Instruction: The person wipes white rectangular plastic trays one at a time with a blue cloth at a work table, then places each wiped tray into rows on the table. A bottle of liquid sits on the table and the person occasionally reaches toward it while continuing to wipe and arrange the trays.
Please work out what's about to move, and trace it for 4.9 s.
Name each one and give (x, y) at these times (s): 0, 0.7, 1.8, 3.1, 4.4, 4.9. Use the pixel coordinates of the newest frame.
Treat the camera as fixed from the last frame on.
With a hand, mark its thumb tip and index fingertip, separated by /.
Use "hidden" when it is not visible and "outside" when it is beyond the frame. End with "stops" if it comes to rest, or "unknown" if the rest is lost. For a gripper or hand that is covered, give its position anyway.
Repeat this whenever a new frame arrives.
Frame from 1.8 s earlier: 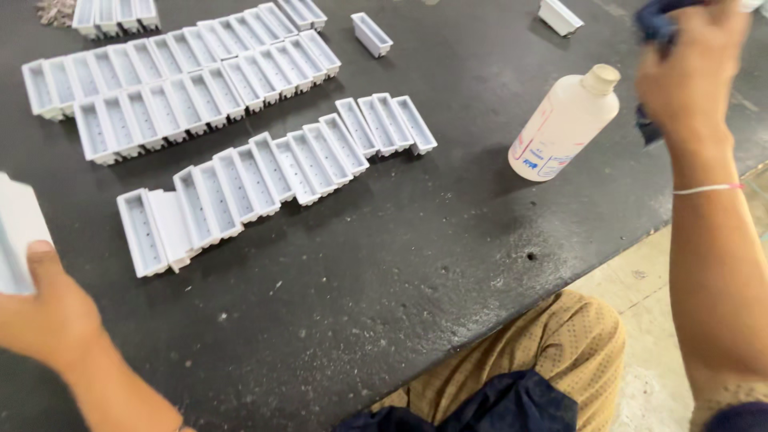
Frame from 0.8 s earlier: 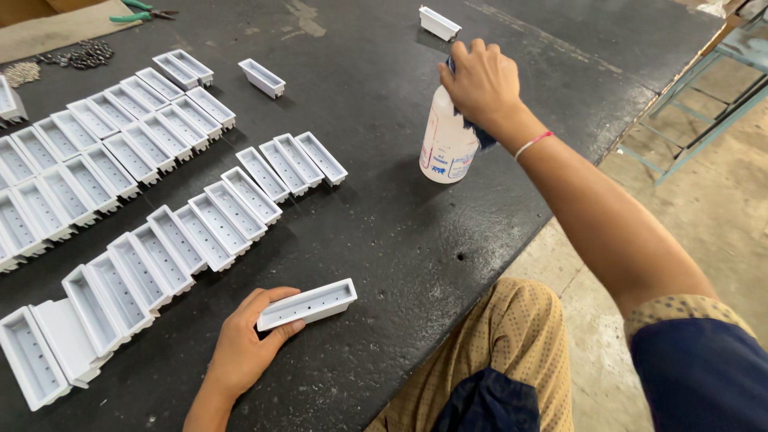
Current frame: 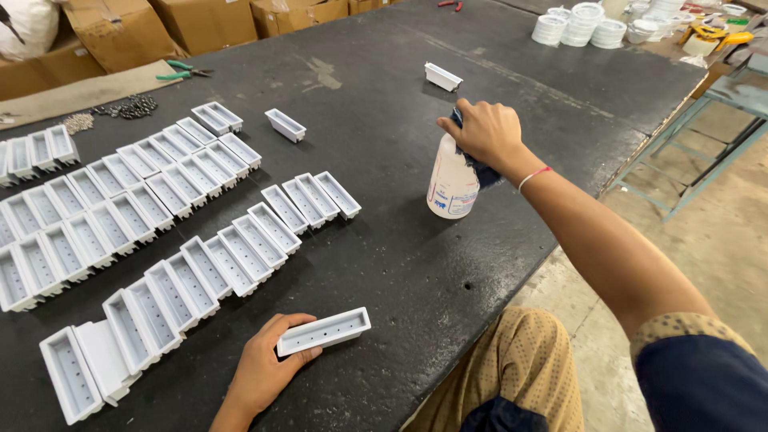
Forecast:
blue denim cloth: (478, 158) (615, 221) (509, 165) (397, 312) (348, 350) (350, 352)
white plastic bottle: (456, 174) (592, 171) (450, 172) stops
white rectangular plastic tray: (324, 332) (321, 336) (322, 317) (316, 326) (302, 308) (302, 308)
left hand: (319, 350)/(312, 324) (314, 355)/(307, 328) (271, 319)/(265, 295) (307, 314)/(288, 315) (313, 313)/(330, 304) (324, 312)/(321, 303)
right hand: (439, 122)/(466, 116) (634, 169)/(612, 166) (541, 114)/(515, 131) (386, 275)/(375, 263) (347, 300)/(329, 285) (360, 305)/(355, 315)

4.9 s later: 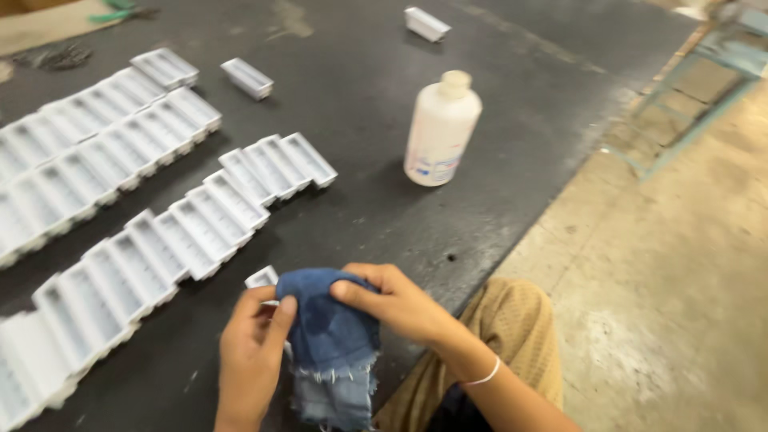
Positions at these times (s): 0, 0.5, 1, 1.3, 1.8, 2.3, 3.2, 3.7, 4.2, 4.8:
blue denim cloth: (329, 342) (360, 348) (335, 351) (322, 354) (315, 357) (344, 331) (338, 333) (326, 326) (327, 331) (323, 335)
left hand: (296, 297)/(293, 286) (328, 323)/(322, 297) (293, 320)/(301, 301) (293, 316)/(290, 306) (293, 317)/(276, 313) (319, 338)/(312, 309) (303, 332)/(301, 314) (297, 328)/(287, 313) (287, 326)/(283, 317) (307, 343)/(297, 297)
right hand: (338, 289)/(333, 299) (343, 319)/(342, 311) (353, 312)/(324, 300) (347, 330)/(323, 319) (337, 342)/(316, 325) (348, 305)/(359, 283) (348, 304)/(334, 263) (345, 314)/(331, 265) (367, 296)/(331, 276) (347, 311)/(338, 300)

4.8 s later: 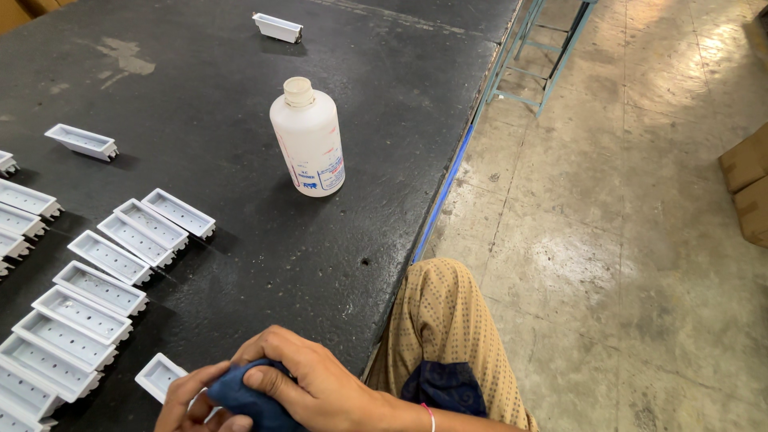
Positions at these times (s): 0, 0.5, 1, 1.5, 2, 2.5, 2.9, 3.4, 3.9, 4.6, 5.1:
blue denim cloth: (252, 400) (265, 403) (238, 403) (241, 404) (240, 403) (236, 405) (263, 390) (301, 371) (306, 374) (308, 380) (252, 341)
white rectangular plastic tray: (164, 379) (164, 379) (164, 379) (164, 379) (164, 379) (164, 379) (164, 379) (164, 379) (189, 400) (187, 397) outside
left hand: (248, 408)/(223, 365) (243, 403)/(240, 389) (217, 403)/(214, 389) (195, 401)/(189, 388) (200, 401)/(207, 383) (211, 397)/(212, 381) (136, 389)/(143, 391) (146, 393)/(118, 404) (171, 389)/(119, 398) (171, 390)/(154, 378) (191, 372)/(172, 352)
right hand: (249, 378)/(242, 367) (247, 365)/(252, 348) (249, 402)/(225, 355) (254, 401)/(235, 395) (259, 403)/(245, 393) (241, 421)/(250, 414) (259, 373)/(260, 365) (283, 340)/(291, 325) (284, 337)/(266, 311) (284, 336)/(261, 302) (224, 323)/(198, 298)

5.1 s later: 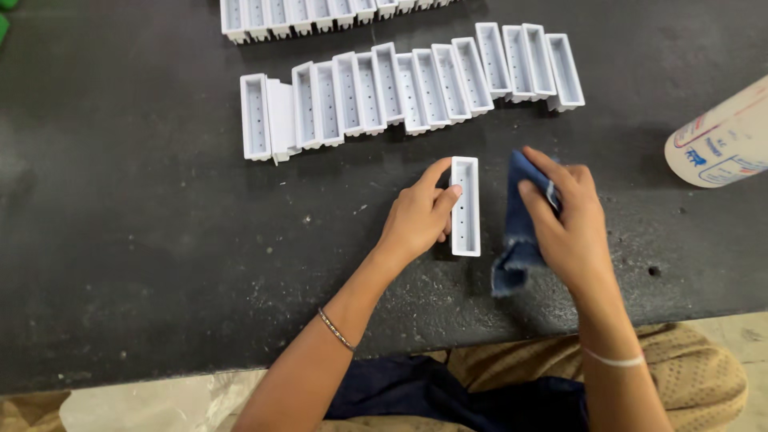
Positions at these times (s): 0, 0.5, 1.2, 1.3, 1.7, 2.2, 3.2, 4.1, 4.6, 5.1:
blue denim cloth: (522, 222) (480, 207) (483, 227) (479, 267) (487, 185) (510, 329) (502, 233) (503, 264) (460, 193) (519, 292)
white rectangular plastic tray: (466, 206) (440, 204) (442, 208) (442, 206) (449, 208) (439, 219) (439, 199) (424, 204) (419, 203) (433, 211)
left hand: (459, 191)/(454, 164) (455, 190)/(450, 162) (461, 191)/(455, 157) (461, 193)/(454, 161) (462, 192)/(457, 157) (455, 197)/(463, 168) (467, 221)/(463, 193) (432, 165)/(423, 164) (432, 164)/(427, 160) (442, 167)/(437, 156)
right hand: (524, 188)/(529, 151) (467, 185)/(474, 150) (474, 203)/(485, 179) (471, 247)/(484, 222) (479, 169)/(492, 148) (496, 297)/(500, 270) (492, 204)/(498, 181) (488, 237)/(496, 212) (440, 157)/(448, 143) (504, 261)/(512, 251)

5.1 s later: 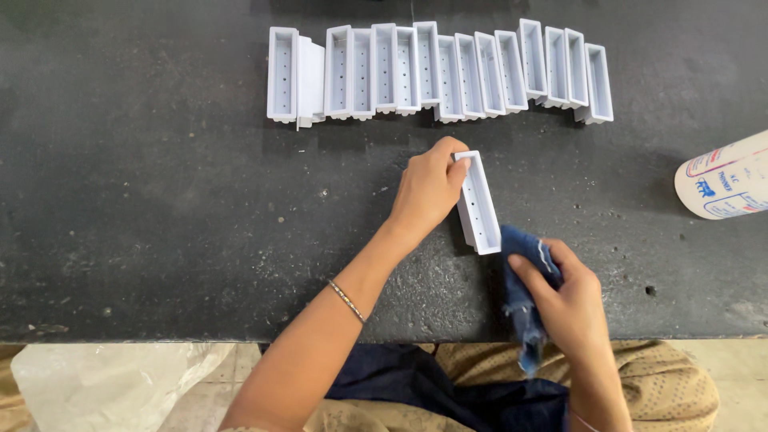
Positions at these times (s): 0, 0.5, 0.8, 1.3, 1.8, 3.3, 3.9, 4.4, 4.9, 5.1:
blue denim cloth: (526, 294) (522, 305) (555, 230) (533, 219) (537, 224) (579, 222) (575, 236) stops
white rectangular plastic tray: (478, 203) (486, 199) (487, 201) (487, 199) (485, 200) (188, 95) (180, 101) stops
left hand: (467, 159)/(462, 148) (488, 220)/(498, 174) (499, 218)/(501, 181) (499, 214)/(503, 183) (497, 217)/(500, 187) (225, 86)/(174, 50) outside unknown
right hand: (515, 262)/(524, 254) (510, 279)/(512, 259) (551, 199)/(563, 182) (523, 190)/(534, 177) (523, 193)/(530, 184) (582, 202)/(587, 199) (578, 207)/(578, 196) stops

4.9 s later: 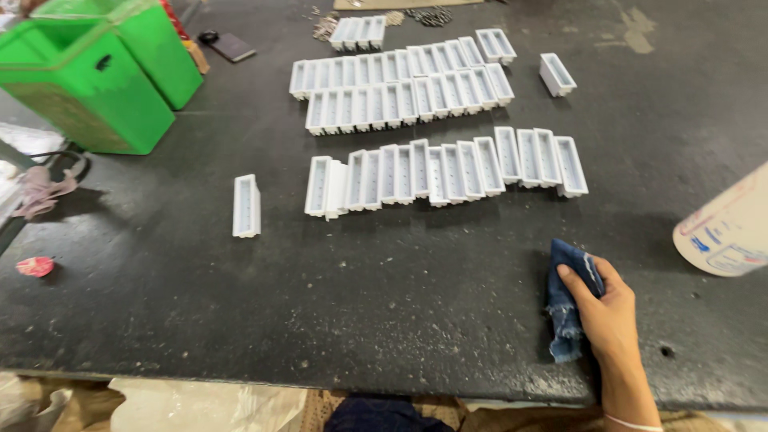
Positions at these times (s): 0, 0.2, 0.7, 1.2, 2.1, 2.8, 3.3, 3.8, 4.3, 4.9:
blue denim cloth: (569, 298) (569, 300) (581, 286) (578, 289) (575, 290) (549, 276) (506, 248) (515, 276) (516, 287) (527, 290)
white rectangular plastic tray: (437, 175) (437, 175) (437, 175) (439, 173) (524, 278) (510, 284) (510, 284) hidden hidden hidden
right hand: (562, 269)/(569, 257) (563, 271)/(569, 260) (595, 262)/(588, 258) (587, 263)/(582, 259) (587, 264)/(581, 259) (589, 235)/(571, 225) (564, 224)/(564, 221) (534, 264)/(537, 234) (534, 265)/(526, 258) (569, 243)/(534, 236)

